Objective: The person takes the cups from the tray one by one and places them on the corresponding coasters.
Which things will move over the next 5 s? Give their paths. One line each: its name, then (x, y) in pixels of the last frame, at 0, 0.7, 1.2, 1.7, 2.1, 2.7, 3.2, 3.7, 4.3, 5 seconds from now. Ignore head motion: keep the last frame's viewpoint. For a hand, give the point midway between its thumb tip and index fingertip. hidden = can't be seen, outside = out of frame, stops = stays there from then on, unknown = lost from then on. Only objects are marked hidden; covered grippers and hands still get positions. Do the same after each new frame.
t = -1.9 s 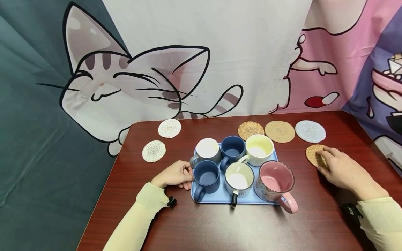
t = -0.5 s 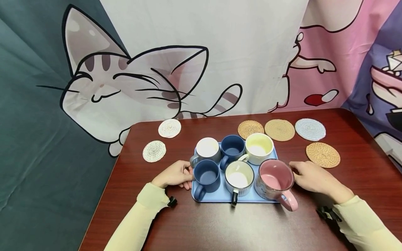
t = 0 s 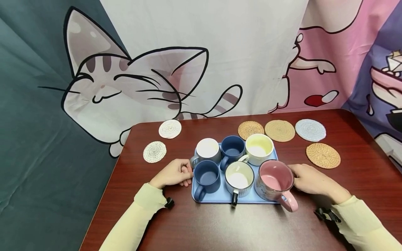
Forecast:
white coaster with pink speckles: (170, 129) (170, 129) (170, 129) (171, 129) (171, 129) (180, 130) (192, 131) (200, 132) (207, 132) (208, 133)
left hand: (192, 175) (182, 144) (175, 131) (174, 130) (174, 131) (183, 133) (194, 136) (201, 136) (206, 138) (206, 139)

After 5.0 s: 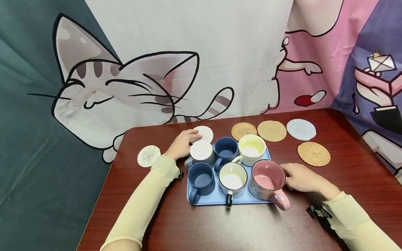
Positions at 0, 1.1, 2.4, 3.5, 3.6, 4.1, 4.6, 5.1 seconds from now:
white coaster with green speckles: (149, 156) (149, 156) (149, 156) (162, 148) (164, 147) (171, 143) (175, 140) (177, 140)
left hand: (200, 141) (177, 144) (151, 157) (164, 149) (166, 148) (174, 145) (179, 142) (180, 141)

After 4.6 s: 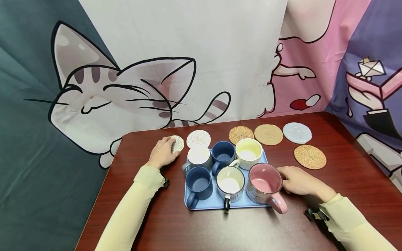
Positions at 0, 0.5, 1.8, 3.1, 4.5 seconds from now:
left hand: (176, 146) (178, 145) (180, 152) (187, 168) (187, 168)

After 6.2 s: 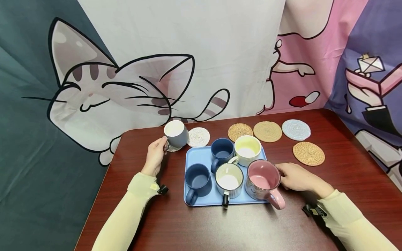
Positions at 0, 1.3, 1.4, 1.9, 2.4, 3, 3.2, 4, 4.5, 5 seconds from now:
left hand: (165, 143) (161, 143) (161, 143) (161, 142) (157, 143) (152, 148) (154, 152) (179, 181) (187, 197) (192, 202)

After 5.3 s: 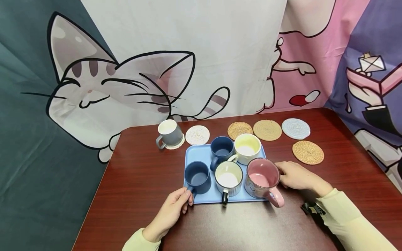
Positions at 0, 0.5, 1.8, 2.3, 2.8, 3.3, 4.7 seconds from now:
dark blue mug: (198, 177) (196, 174) (192, 147) (194, 133) (195, 129) stops
left hand: (190, 198) (183, 189) (178, 157) (183, 143) (185, 138) (185, 136) (183, 148)

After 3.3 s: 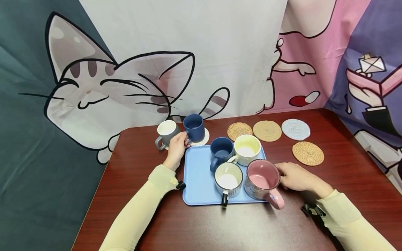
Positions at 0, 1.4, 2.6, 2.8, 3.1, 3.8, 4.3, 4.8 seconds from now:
left hand: (185, 137) (182, 149) (184, 174) (184, 178) (183, 182) stops
right hand: (273, 178) (274, 177) (273, 177) (274, 177) (277, 183) (280, 207) (276, 204) (275, 201)

